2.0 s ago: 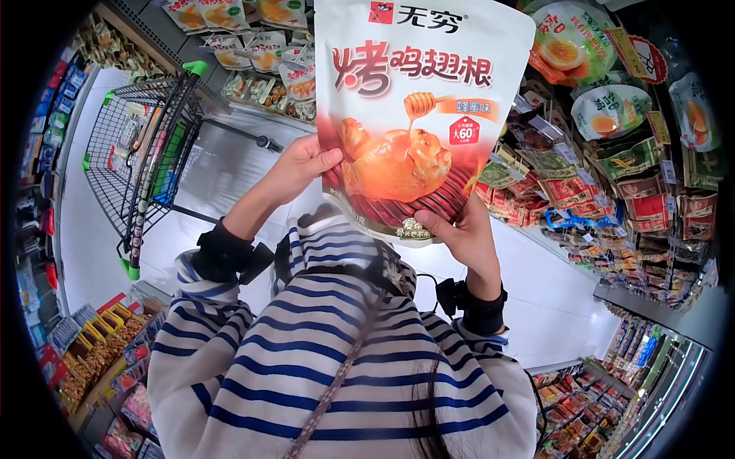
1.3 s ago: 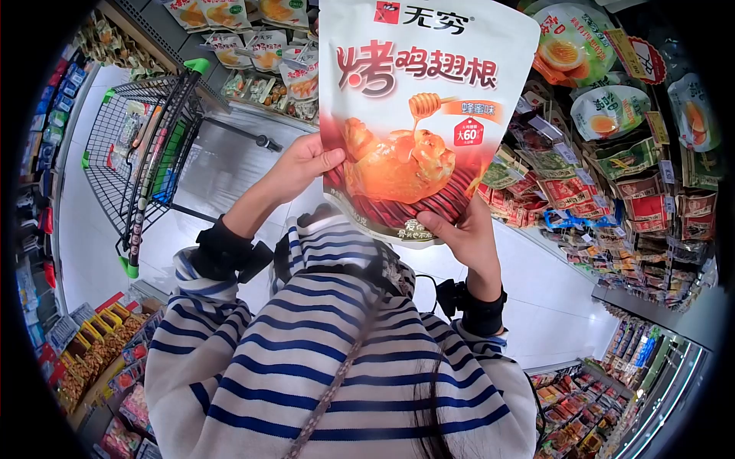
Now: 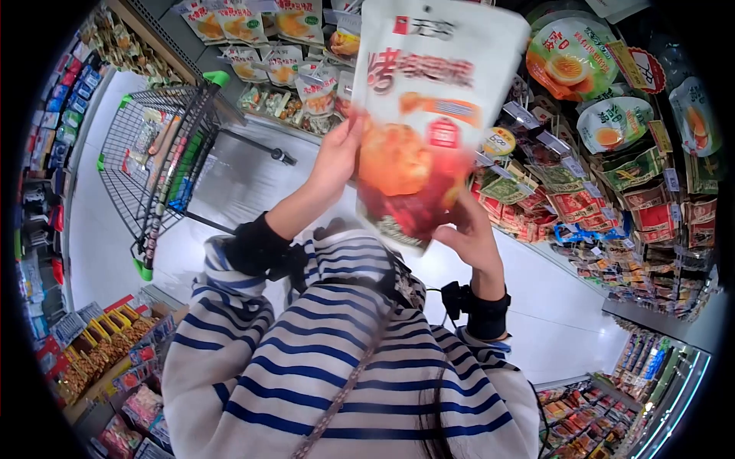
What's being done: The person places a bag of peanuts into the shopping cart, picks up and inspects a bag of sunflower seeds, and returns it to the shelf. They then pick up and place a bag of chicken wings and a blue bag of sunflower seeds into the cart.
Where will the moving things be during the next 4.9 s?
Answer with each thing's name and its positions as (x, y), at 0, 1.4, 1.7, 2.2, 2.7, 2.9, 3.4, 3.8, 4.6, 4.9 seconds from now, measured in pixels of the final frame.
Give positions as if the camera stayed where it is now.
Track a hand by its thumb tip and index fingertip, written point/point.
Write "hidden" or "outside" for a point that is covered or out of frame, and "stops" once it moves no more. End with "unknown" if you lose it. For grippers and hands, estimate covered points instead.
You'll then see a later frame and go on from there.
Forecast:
white and red chicken wings bag: (425, 120) (325, 122) (330, 120) (332, 121) (399, 141) (396, 142) (387, 140) (378, 129) (309, 164) (235, 187)
left hand: (361, 122)/(380, 125) (345, 142)/(383, 183) (347, 140)/(385, 178) (354, 145)/(383, 173) (337, 129)/(346, 132) (335, 129)/(342, 130) (324, 134)/(332, 133) (316, 140)/(326, 137) (284, 230)/(296, 212) (222, 287)/(230, 268)
right hand: (433, 226)/(433, 182) (443, 185)/(425, 177) (445, 185)/(427, 178) (448, 186)/(429, 178) (472, 176)/(445, 166) (467, 175)/(443, 163) (448, 178)/(434, 165) (404, 205)/(401, 176) (375, 231)/(370, 194) (319, 246)/(310, 199)

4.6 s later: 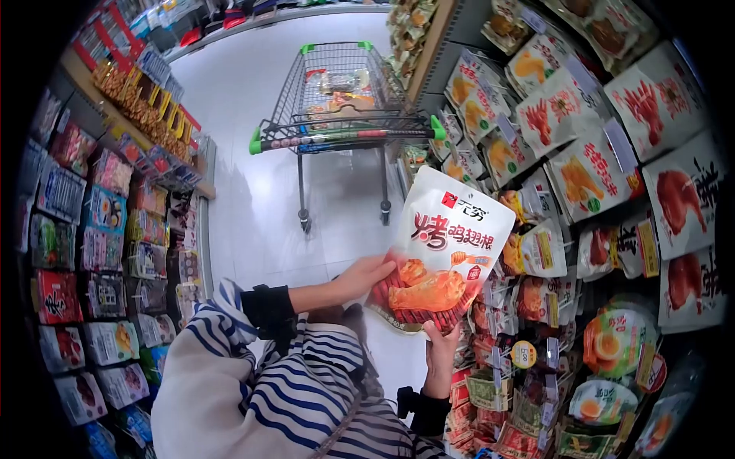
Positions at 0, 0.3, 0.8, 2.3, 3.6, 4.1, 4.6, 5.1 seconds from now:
white and red chicken wings bag: (443, 252) (395, 208) (314, 100) (281, 15) (331, 39) (344, 43) (346, 64) (344, 58)
left hand: (393, 265)/(405, 264) (330, 240)/(345, 240) (184, 177)/(193, 178) (228, 44)/(233, 46) (295, 17)/(297, 20) (307, 18)/(308, 21) (322, 25)/(323, 28) (327, 32)/(326, 35)
right hand: (424, 325)/(444, 304) (398, 296)/(421, 269) (308, 177)/(333, 157) (286, 37)/(300, 38) (323, 57)/(328, 62) (330, 55)/(338, 60) (331, 71)/(333, 82) (352, 94)/(349, 109)

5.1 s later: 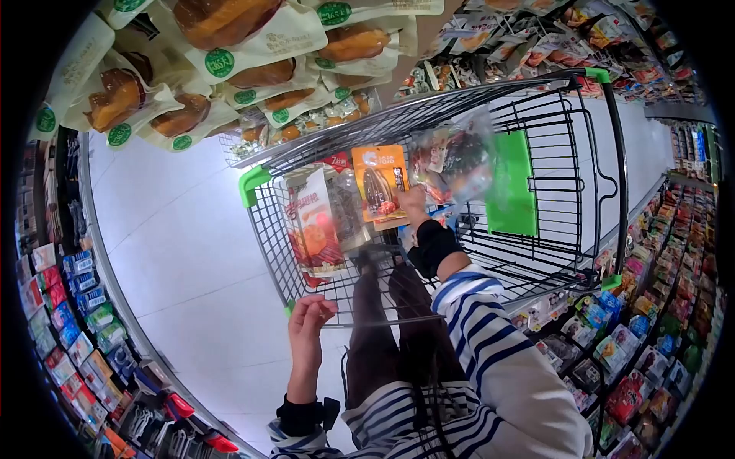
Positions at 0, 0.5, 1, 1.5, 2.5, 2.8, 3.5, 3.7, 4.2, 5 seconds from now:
orange sunflower seed bag: (381, 182) (381, 183) (386, 186) (434, 213) (409, 237) (415, 235) (413, 235) (412, 237) stops
left hand: (314, 304)/(321, 300) (332, 306)/(340, 300) (340, 304)/(348, 298) (372, 287)/(357, 256) (377, 291)/(373, 270) (381, 292)/(380, 273) (375, 285)/(375, 267) (370, 283)/(373, 267) (373, 286)/(376, 267) (373, 288)/(374, 270)
right hand: (387, 189)/(409, 188) (385, 198)/(415, 190) (388, 201)/(388, 202) (457, 258)/(453, 238) (451, 260)/(441, 252) (457, 256)/(440, 252) (451, 262)/(439, 253) (450, 265)/(440, 253) (454, 271)/(442, 257) unknown

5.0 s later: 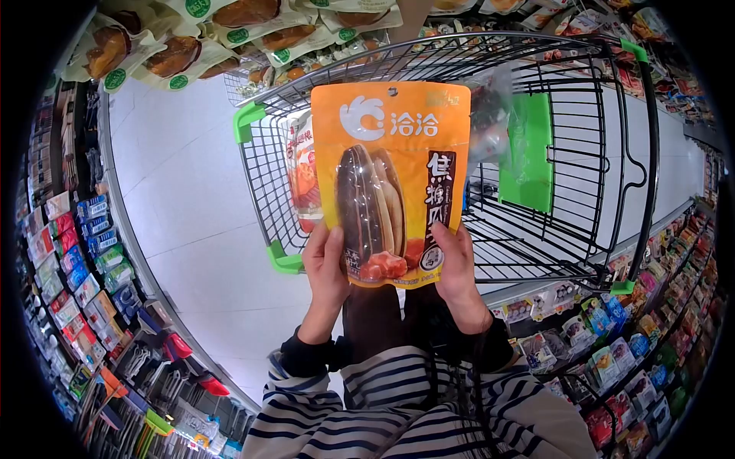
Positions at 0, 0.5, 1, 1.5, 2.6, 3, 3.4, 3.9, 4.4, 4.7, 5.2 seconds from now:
orange sunflower seed bag: (389, 186) (390, 183) (389, 183) (376, 186) (405, 130) (403, 129) (392, 118) stops
clear bag of peanuts: hidden hidden hidden hidden (451, 180) (451, 180) (451, 181) (451, 185) (457, 178) (453, 166) (405, 190)
left hand: (334, 229)/(340, 210) (335, 228)/(343, 210) (334, 227)/(344, 210) (327, 235)/(330, 215) (404, 151)/(379, 146) (397, 148)/(375, 135) (431, 190)/(427, 172) (435, 199)/(428, 176) (432, 202)/(417, 177) (424, 211)/(410, 202) (398, 237)/(388, 228)

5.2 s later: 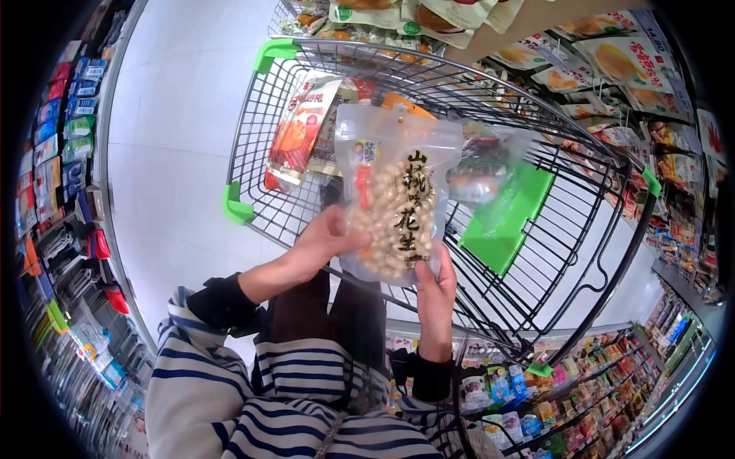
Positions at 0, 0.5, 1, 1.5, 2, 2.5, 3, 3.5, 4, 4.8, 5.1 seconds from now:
clear bag of peanuts: (397, 195) (390, 191) (396, 194) (402, 197) (359, 144) (372, 199) (369, 195) stops
blue sunflower seed bag: (419, 217) (419, 217) (419, 217) (419, 217) (419, 217) (419, 217) (419, 217) (419, 217) (419, 215) (455, 225) (471, 211)
left hand: (365, 235)/(357, 222) (364, 237)/(362, 215) (371, 243)/(366, 216) (375, 244)/(371, 219) (324, 189)/(315, 160) (348, 197)/(363, 184) (356, 182)/(360, 169) (414, 211)/(418, 206) (420, 202)/(422, 194) (442, 213)/(456, 215) (439, 191)/(445, 179)
right hand: (417, 263)/(428, 235) (414, 260)/(426, 232) (415, 262)/(425, 235) (419, 263)/(431, 237) (457, 263)/(456, 247) (466, 271)/(461, 256) (476, 274)/(470, 260) (483, 279)/(478, 265) (488, 282)/(485, 268) (525, 308)/(527, 295) (498, 281)/(500, 262)

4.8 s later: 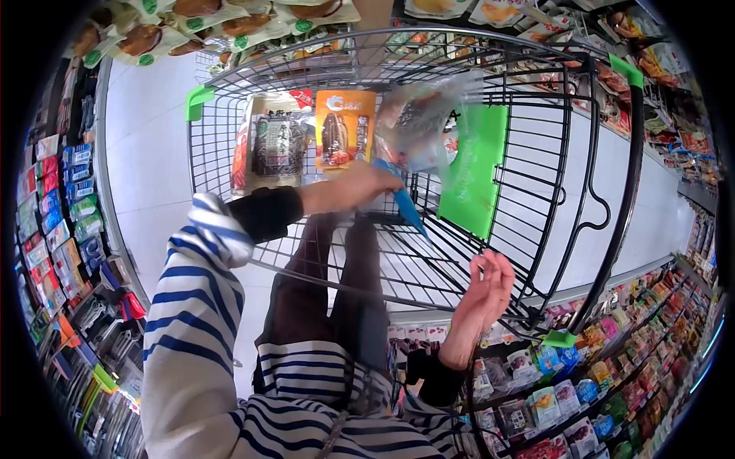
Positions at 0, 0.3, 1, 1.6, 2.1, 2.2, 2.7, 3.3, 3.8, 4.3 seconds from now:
blue sunflower seed bag: (402, 197) (392, 172) (338, 207) (333, 201) (334, 199) (334, 199) (334, 199) (344, 200) (345, 154) (401, 214)
left hand: (382, 188)/(397, 186) (326, 167)/(332, 152) (256, 205)/(264, 201) (255, 206)/(265, 197) (255, 200)/(265, 190) (255, 200)/(265, 190) (260, 203)/(270, 192) (273, 213)/(283, 204) (288, 193)/(285, 165) (376, 209)/(392, 203)
right hand: (498, 273)/(498, 256) (440, 246)/(443, 223) (323, 257)/(328, 240) (313, 248)/(317, 229) (312, 244)/(316, 224) (311, 243)/(316, 223) unknown

